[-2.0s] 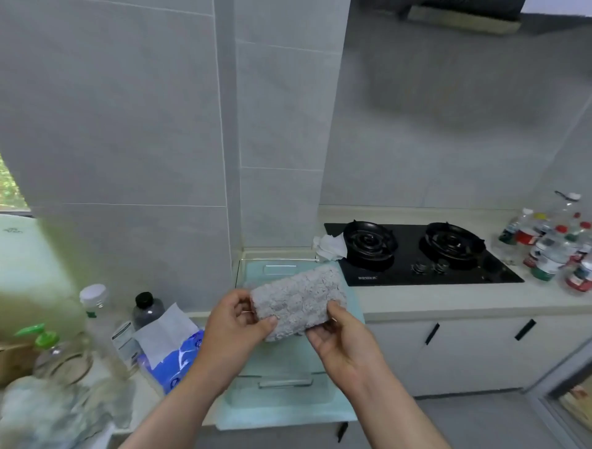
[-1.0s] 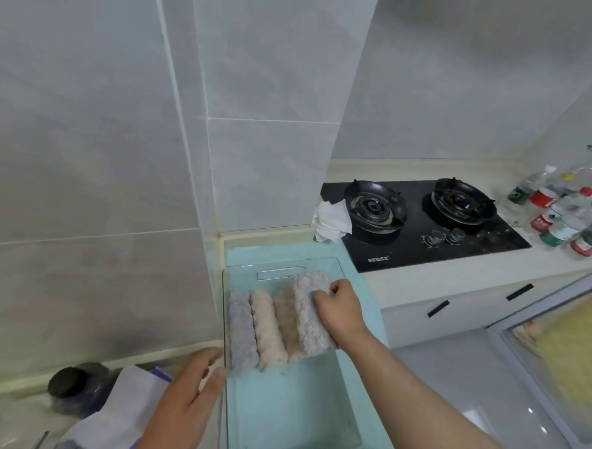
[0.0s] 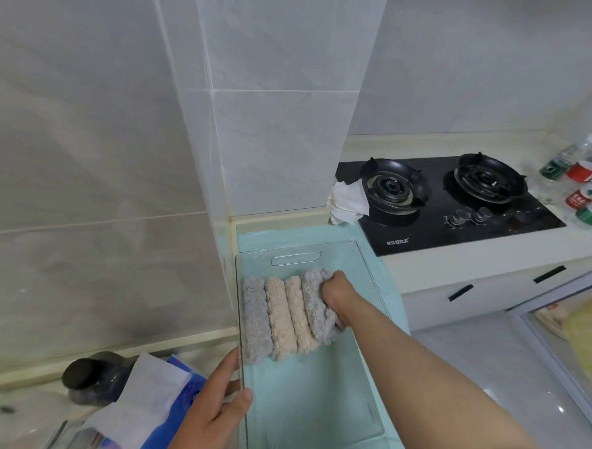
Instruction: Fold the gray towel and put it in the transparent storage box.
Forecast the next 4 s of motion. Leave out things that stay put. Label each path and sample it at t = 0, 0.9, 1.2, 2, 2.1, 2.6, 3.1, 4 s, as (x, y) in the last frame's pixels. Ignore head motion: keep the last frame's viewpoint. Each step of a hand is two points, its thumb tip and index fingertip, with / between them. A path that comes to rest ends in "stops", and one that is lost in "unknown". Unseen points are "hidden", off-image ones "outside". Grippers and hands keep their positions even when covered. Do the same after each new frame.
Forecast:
left hand: (251, 390)/(245, 346) (253, 409)/(240, 350) (257, 384)/(224, 340) (254, 389)/(249, 344) (253, 390)/(248, 348) (223, 371)/(220, 331) outside unknown
right hand: (329, 286)/(325, 281) (331, 320)/(331, 278) (318, 312)/(329, 277) (319, 286)/(334, 281) (325, 287)/(341, 283) (349, 263)/(336, 258) (424, 375)/(393, 365) unknown

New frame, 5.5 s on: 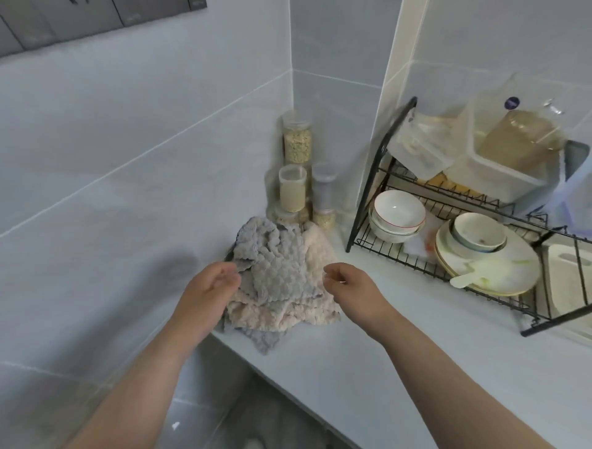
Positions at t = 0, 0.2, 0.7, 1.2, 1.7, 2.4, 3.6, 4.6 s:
gray textured towel: (272, 262) (272, 260) (274, 260) (317, 273) (457, 305) (381, 386) (390, 397) (398, 392)
left hand: (241, 272)/(243, 264) (251, 268)/(252, 254) (239, 245)/(245, 249) (318, 250)/(330, 232) (407, 235)/(432, 231) (333, 405)/(341, 398) (335, 363)/(342, 375) (350, 404)/(367, 362)
right hand: (328, 278)/(323, 270) (292, 266)/(294, 261) (297, 263)/(290, 269) (326, 287)/(326, 268) (551, 338)/(542, 336) outside outside outside

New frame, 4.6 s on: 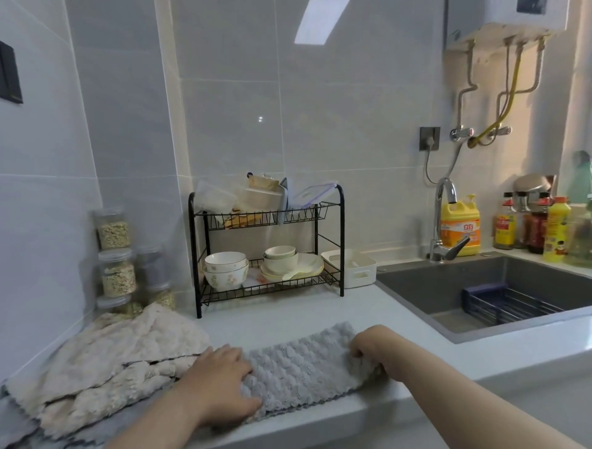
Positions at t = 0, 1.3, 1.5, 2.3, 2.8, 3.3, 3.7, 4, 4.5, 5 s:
gray textured towel: (301, 370) (306, 361) (292, 364) (297, 366) (326, 357) (308, 334) (315, 342) (308, 323) (323, 331) (323, 334)
left hand: (266, 392)/(261, 355) (278, 366)/(278, 346) (272, 364)/(274, 359) (274, 368)/(269, 356) (301, 351)/(292, 347) (295, 337)/(308, 319) (305, 334)/(305, 330) (298, 323)/(300, 308) (303, 330)/(304, 326) (297, 337)/(311, 324)
right hand: (361, 354)/(363, 351) (292, 332)/(295, 305) (282, 357)/(285, 341) (314, 351)/(330, 356) (339, 339)/(342, 332) (317, 346)/(319, 338) (327, 341)/(333, 322) (325, 332)/(330, 330) (342, 329)/(349, 310) (342, 340)/(339, 317)

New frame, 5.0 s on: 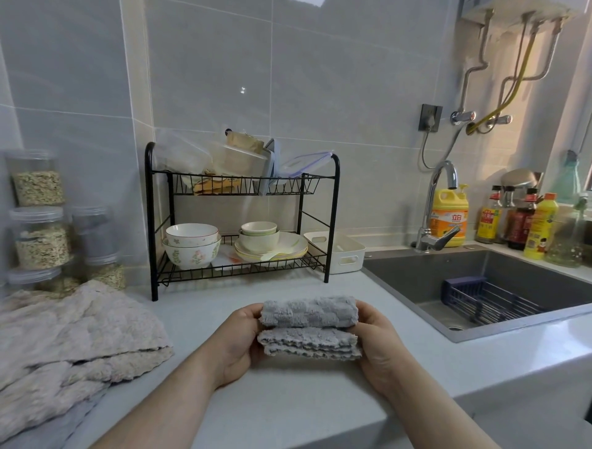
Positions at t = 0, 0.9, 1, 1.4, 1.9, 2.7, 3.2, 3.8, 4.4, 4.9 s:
gray textured towel: (309, 328) (303, 323) (301, 321) (301, 320) (300, 321) (353, 162) outside outside outside outside
left hand: (277, 330)/(294, 315) (278, 332)/(272, 303) (276, 328)/(271, 297) (274, 322)/(271, 294) (273, 323)/(269, 299) (323, 145)/(320, 134) outside outside outside outside
right hand: (332, 335)/(330, 308) (329, 335)/(326, 303) (326, 332)/(326, 301) (328, 326)/(330, 299) (328, 326)/(330, 300) (390, 160)/(386, 158) outside outside outside outside

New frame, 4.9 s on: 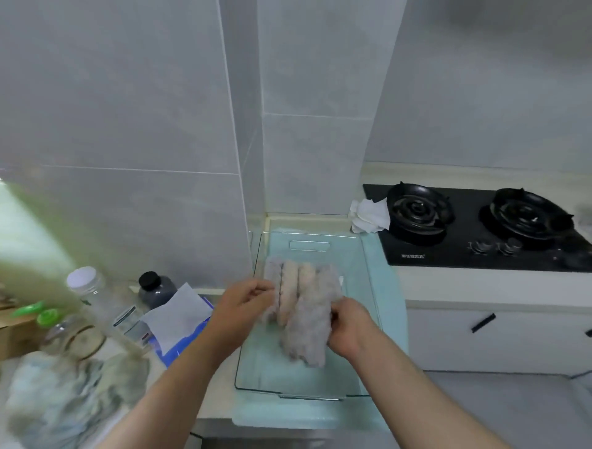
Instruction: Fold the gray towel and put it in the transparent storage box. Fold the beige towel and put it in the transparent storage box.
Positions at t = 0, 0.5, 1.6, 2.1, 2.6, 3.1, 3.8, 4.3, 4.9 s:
gray textured towel: (310, 322) (273, 363) (267, 357) (272, 349) (272, 349) hidden hidden hidden hidden
left hand: (278, 298)/(278, 298) (256, 286)/(264, 270) (252, 287)/(258, 270) (237, 271)/(249, 274) outside/(131, 438) unknown
right hand: (321, 311)/(311, 297) (277, 331)/(272, 331) (277, 317)/(262, 341) (276, 309)/(281, 317) (275, 366)/(247, 335) unknown

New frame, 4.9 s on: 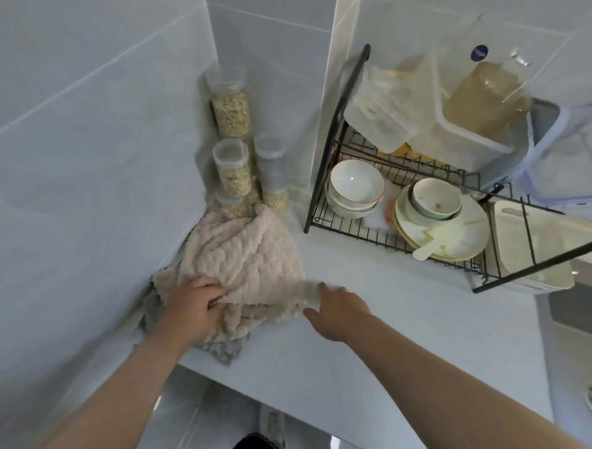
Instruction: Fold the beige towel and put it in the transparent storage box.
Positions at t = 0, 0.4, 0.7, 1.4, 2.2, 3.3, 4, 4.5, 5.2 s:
beige textured towel: (248, 264) (250, 259) (287, 233) (464, 311) (402, 366) (416, 397) (450, 381) (426, 367) (419, 358)
left hand: (223, 308)/(226, 296) (221, 256)/(226, 254) (208, 233)/(215, 223) (386, 293)/(411, 298) (372, 287)/(367, 277) (350, 417)/(354, 423) (444, 404)/(432, 339) (387, 382)/(376, 338) (380, 351)/(381, 315)
right hand: (306, 308)/(322, 286) (289, 270)/(281, 261) (358, 241)/(342, 225) (576, 364)/(554, 351) (486, 325)/(477, 308) outside/(489, 448) (515, 394)/(518, 393) (447, 358)/(444, 339) (468, 371)/(468, 382)

